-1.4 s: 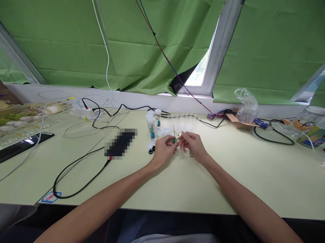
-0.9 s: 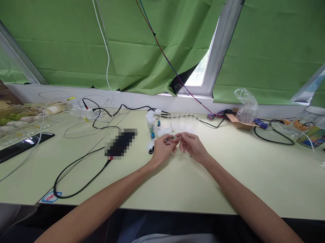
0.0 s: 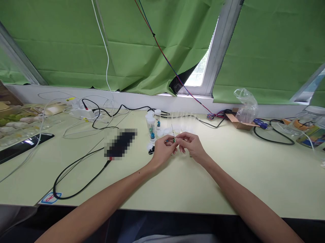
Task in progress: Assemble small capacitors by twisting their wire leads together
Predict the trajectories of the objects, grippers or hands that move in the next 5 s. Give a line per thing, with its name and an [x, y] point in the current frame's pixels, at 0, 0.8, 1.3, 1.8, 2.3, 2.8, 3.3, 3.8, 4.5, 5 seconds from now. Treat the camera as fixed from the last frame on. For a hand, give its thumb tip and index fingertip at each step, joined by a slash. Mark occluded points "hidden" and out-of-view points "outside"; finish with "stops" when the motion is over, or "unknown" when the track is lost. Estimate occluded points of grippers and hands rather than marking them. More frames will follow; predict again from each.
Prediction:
left hand: [180, 140]/[178, 142] [181, 142]/[177, 143] [181, 142]/[177, 142] [182, 143]/[176, 143] [182, 142]/[176, 142] [181, 141]/[175, 142] [179, 140]/[175, 140] [175, 137]/[173, 134] [177, 138]/[175, 138] [175, 136]/[172, 135]
right hand: [176, 140]/[177, 140] [180, 134]/[182, 143] [182, 133]/[183, 142] [183, 132]/[181, 141] [184, 131]/[182, 140] [183, 132]/[180, 138] [186, 130]/[184, 137] [176, 149]/[176, 151] [179, 141]/[179, 144] [187, 135]/[184, 135]

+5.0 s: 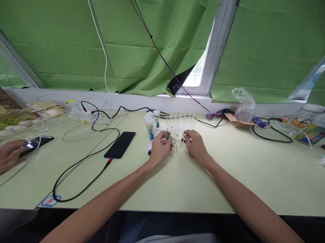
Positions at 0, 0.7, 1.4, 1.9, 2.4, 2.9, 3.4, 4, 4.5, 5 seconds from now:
small green circuit board with wire leads: [169, 136] [173, 143] [175, 145] [176, 143] [177, 143] [176, 140] [177, 140] [174, 137] stops
left hand: [173, 136]/[171, 135] [177, 136]/[177, 143] [177, 137]/[176, 140] [177, 140]/[179, 140] [179, 146]/[181, 143] [181, 144]/[179, 140] [180, 143]/[178, 139] [174, 136]/[175, 135] stops
right hand: [186, 135]/[183, 135] [183, 141]/[179, 140] [183, 142]/[178, 141] [183, 142]/[179, 141] [183, 141]/[180, 142] [182, 137]/[182, 142] [183, 132]/[185, 138] [179, 136]/[182, 135] [176, 140]/[179, 139] [176, 140]/[179, 139]

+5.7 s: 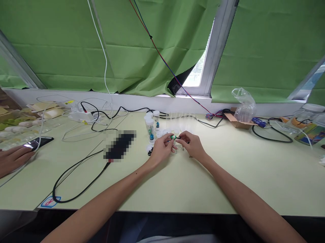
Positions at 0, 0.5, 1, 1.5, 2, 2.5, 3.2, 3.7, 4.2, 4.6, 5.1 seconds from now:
right hand: [177, 139]/[179, 139] [177, 138]/[179, 141] [180, 134]/[182, 145] [180, 133]/[180, 144] [178, 135]/[178, 138] [177, 138]/[179, 137] [178, 135]/[181, 143] [179, 134]/[180, 147] [175, 139]/[177, 138] [175, 139]/[177, 141] [177, 135]/[178, 145]

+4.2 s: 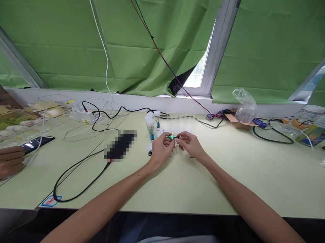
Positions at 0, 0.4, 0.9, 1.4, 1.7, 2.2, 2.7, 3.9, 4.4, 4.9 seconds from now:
right hand: [175, 139]/[178, 138] [176, 139]/[178, 141] [178, 135]/[179, 146] [176, 139]/[178, 139] [176, 139]/[178, 141] [177, 136]/[179, 147] [176, 137]/[178, 141] [175, 140]/[178, 139] [176, 138]/[178, 144] [175, 140]/[177, 139]

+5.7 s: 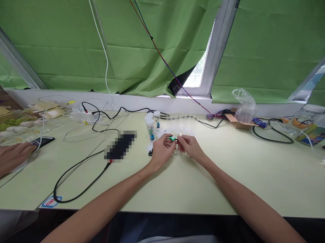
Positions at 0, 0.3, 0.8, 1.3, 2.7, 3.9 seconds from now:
right hand: [178, 136]/[178, 146] [175, 141]/[178, 138] [178, 137]/[179, 144] [176, 140]/[177, 141] [177, 137]/[179, 147] [176, 139]/[177, 143]

